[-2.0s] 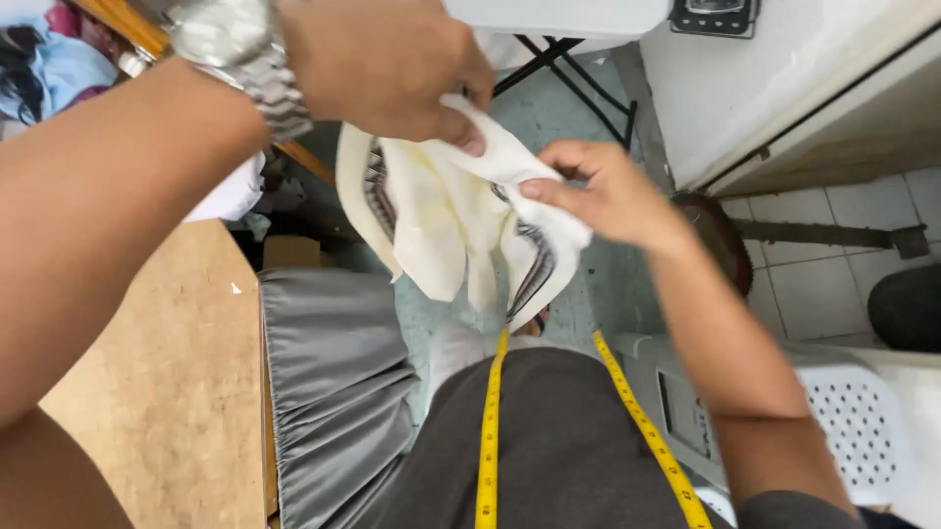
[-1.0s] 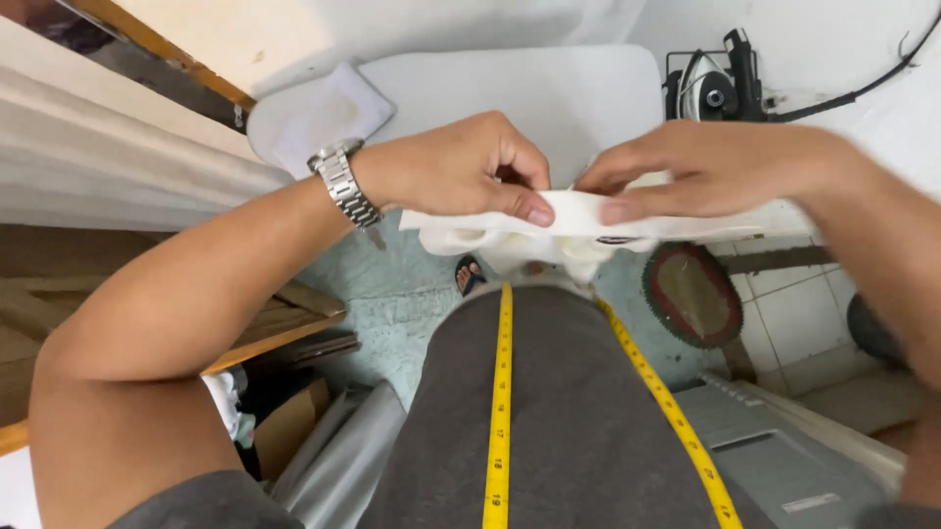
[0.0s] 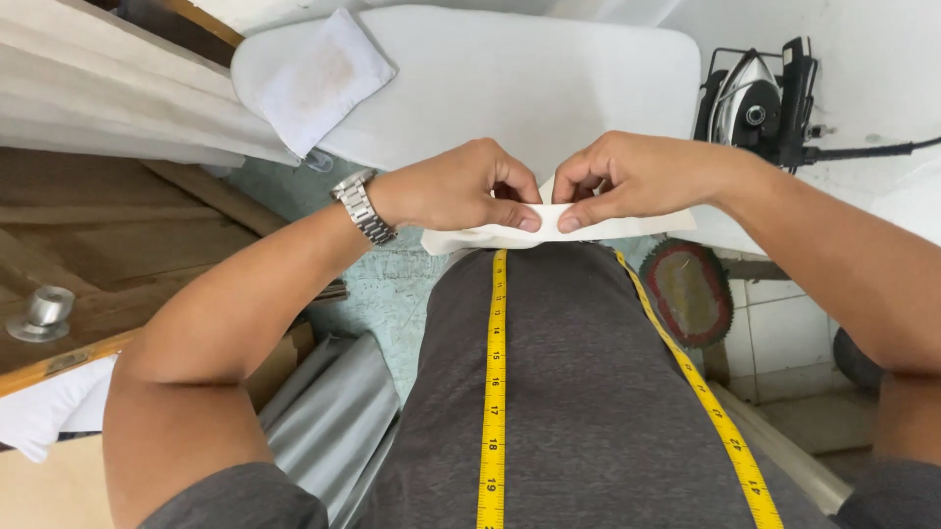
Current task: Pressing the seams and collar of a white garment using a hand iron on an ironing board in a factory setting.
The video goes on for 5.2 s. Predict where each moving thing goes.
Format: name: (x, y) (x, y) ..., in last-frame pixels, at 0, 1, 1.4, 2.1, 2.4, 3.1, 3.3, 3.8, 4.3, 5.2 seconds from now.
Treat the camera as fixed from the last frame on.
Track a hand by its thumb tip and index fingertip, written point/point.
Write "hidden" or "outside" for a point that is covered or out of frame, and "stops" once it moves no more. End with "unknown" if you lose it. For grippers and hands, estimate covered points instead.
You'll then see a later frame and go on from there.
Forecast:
white garment with black patterned trim: (537, 225) (512, 238) (533, 234) (579, 207) (591, 199) (463, 172) (324, 189) (283, 134) (277, 101) (302, 132)
left hand: (537, 221)/(542, 222) (467, 246)/(444, 240) (524, 244)/(522, 243) (588, 204)/(586, 211) (597, 197)/(593, 204) (425, 185)/(416, 202) (284, 192)/(272, 204) (292, 98)/(285, 96) (308, 113)/(313, 99) (312, 104)/(301, 88)
right hand: (557, 228)/(566, 229) (573, 247)/(564, 253) (569, 246)/(561, 238) (612, 210)/(599, 202) (622, 190)/(612, 191) (499, 154)/(493, 159) (343, 171)/(352, 180) (320, 96)/(326, 104) (341, 145)/(360, 131) (319, 111)/(317, 97)

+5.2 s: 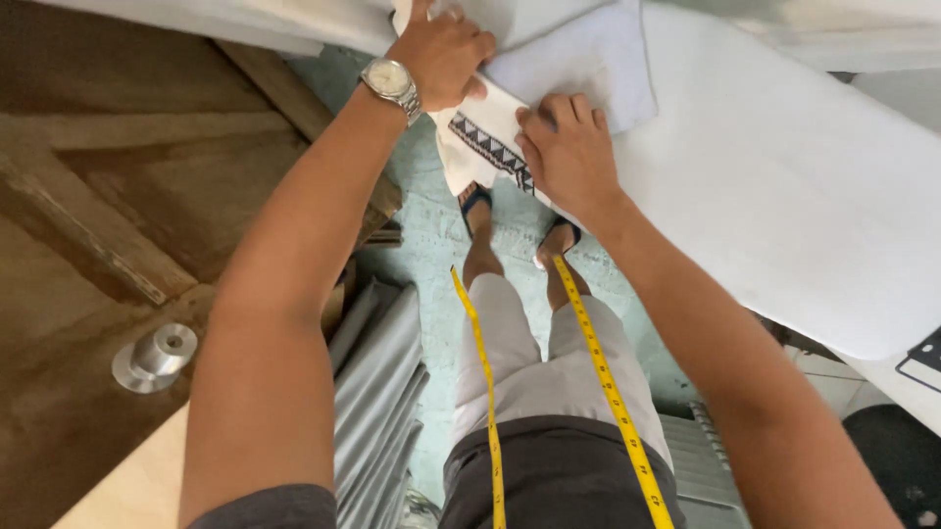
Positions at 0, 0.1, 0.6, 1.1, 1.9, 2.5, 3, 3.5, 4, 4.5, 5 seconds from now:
white garment with black patterned trim: (473, 135) (469, 133) (487, 203) (508, 266) (599, 412) (554, 384) (568, 369) (593, 369) (625, 372) (644, 356) (633, 365)
left hand: (487, 89)/(479, 61) (480, 98)/(473, 79) (443, 191)/(445, 181) (461, 216)/(460, 212) (514, 381)/(520, 373) (479, 348)/(493, 331) (496, 343)/(466, 327) (609, 349)/(603, 339) (645, 367)/(633, 360) (609, 352)/(601, 348) (618, 350)/(599, 353)
right hand: (520, 136)/(521, 113) (498, 129)/(520, 88) (531, 224)/(534, 209) (558, 281)/(549, 270) (658, 484)/(657, 470) (650, 453)/(655, 423) (634, 421)/(622, 378) (580, 411)/(609, 370) (616, 411)/(621, 388) (671, 402)/(660, 390) (664, 383)/(643, 352)

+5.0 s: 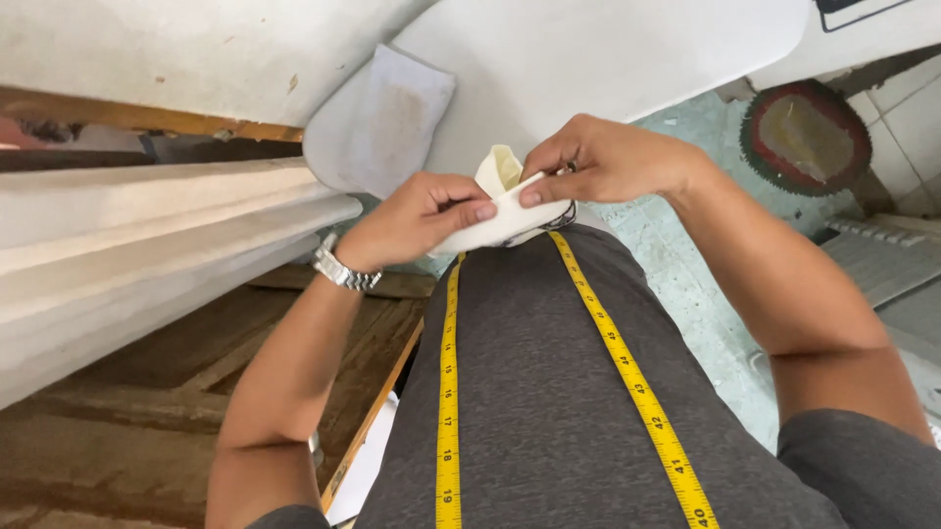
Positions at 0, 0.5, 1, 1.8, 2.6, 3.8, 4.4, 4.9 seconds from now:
white garment with black patterned trim: (509, 210) (417, 225) (384, 182) (380, 176) (376, 174) (397, 184) (414, 163) (414, 164)
left hand: (492, 211)/(492, 224) (374, 214)/(374, 219) (371, 148)/(367, 151) (373, 158)/(378, 148) (359, 158)/(362, 156) (387, 187)/(394, 170) (407, 150)/(404, 140) (405, 160)/(410, 140)
right hand: (524, 201)/(506, 198) (409, 198)/(412, 204) (433, 162)/(441, 170) (393, 162)/(389, 148) (397, 161)/(379, 139) outside unknown

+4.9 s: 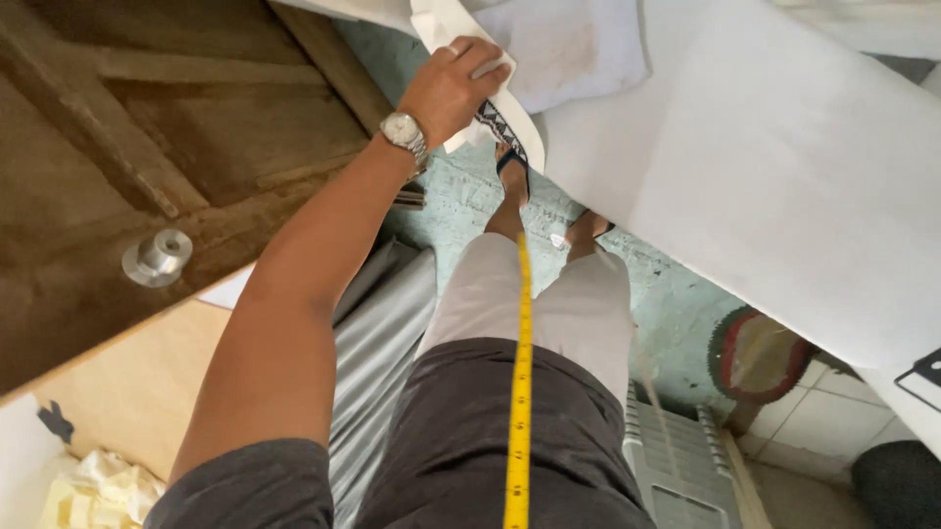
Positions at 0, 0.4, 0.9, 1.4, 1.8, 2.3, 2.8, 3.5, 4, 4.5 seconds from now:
white garment with black patterned trim: (485, 91) (482, 98) (455, 68) (452, 73) (463, 91) (489, 145) (476, 273) (434, 296) (420, 225) (448, 227)
white padded ironing board: (735, 154) (735, 154) (735, 154) (735, 154) (735, 154) (720, 174) (672, 263) (609, 281) stops
left hand: (482, 76)/(507, 67) (468, 71)/(481, 70) (470, 77)/(471, 76) (451, 30)/(448, 29) (474, 50)/(472, 43) (467, 83)/(469, 62) (448, 236)/(436, 232) (416, 296)/(419, 294) unknown

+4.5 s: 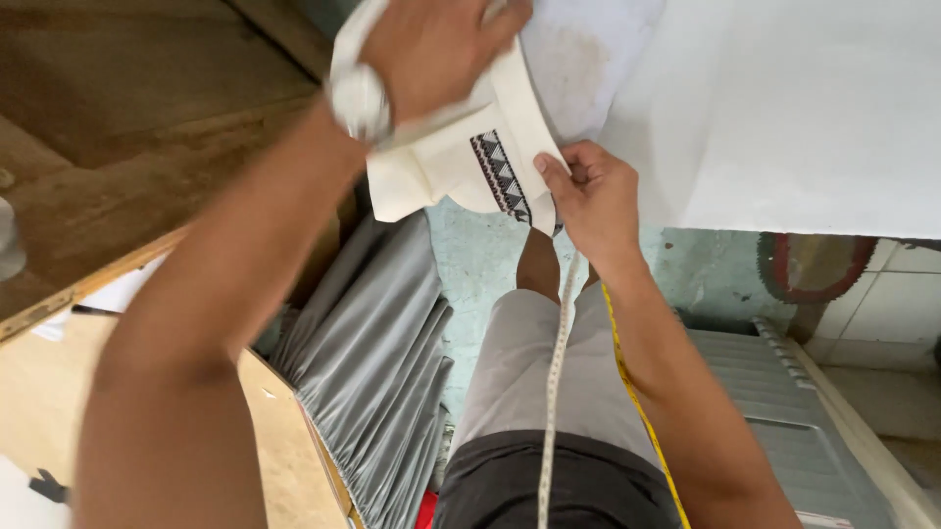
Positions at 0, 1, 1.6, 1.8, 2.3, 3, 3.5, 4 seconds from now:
white garment with black patterned trim: (456, 140) (477, 158) (449, 156) (444, 157) (433, 159) (432, 174) (444, 169) (466, 150)
left hand: (495, 51)/(518, 22) (493, 50)/(493, 70) (497, 107)/(480, 102) (486, 103)/(475, 104) (438, 84)/(413, 71) (452, 131)/(452, 140) (479, 124)/(467, 126) unknown
right hand: (540, 158)/(545, 175) (555, 174)/(564, 166) (526, 160)/(540, 142) (504, 140)/(528, 162) (485, 146)/(485, 150) (464, 153)/(468, 160) (527, 192)/(525, 191) (550, 166)/(556, 165)

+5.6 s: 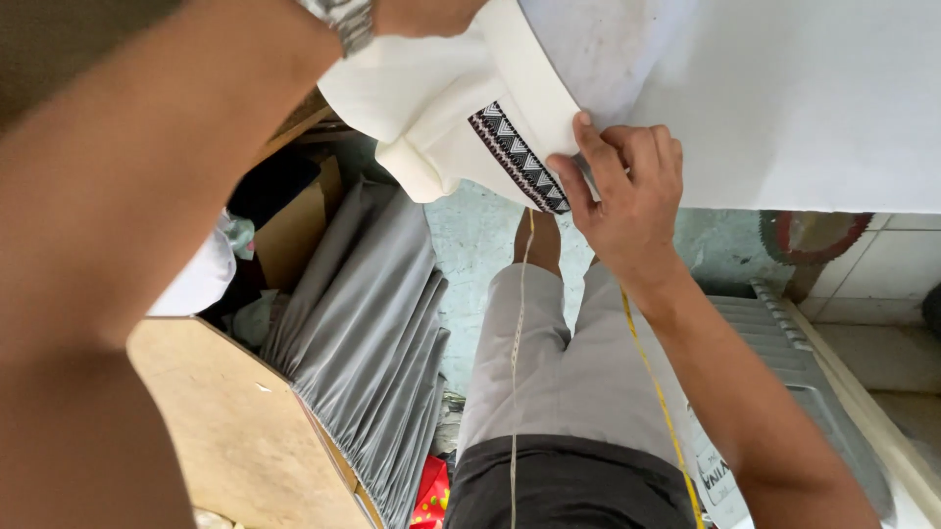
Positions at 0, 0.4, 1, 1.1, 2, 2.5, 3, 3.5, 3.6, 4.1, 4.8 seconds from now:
white garment with black patterned trim: (456, 110) (452, 112) (457, 136) (452, 139) (447, 146) (447, 146) (450, 123) (436, 107) (435, 110) (449, 118) (448, 107)
right hand: (550, 155)/(576, 119) (556, 166)/(577, 127) (552, 171)/(564, 135) (548, 168)/(560, 136) (548, 167)/(558, 137) (546, 166)/(558, 134) (547, 161)/(566, 126) (561, 169)/(565, 131) (569, 169)/(564, 132) (568, 177)/(549, 149) outside

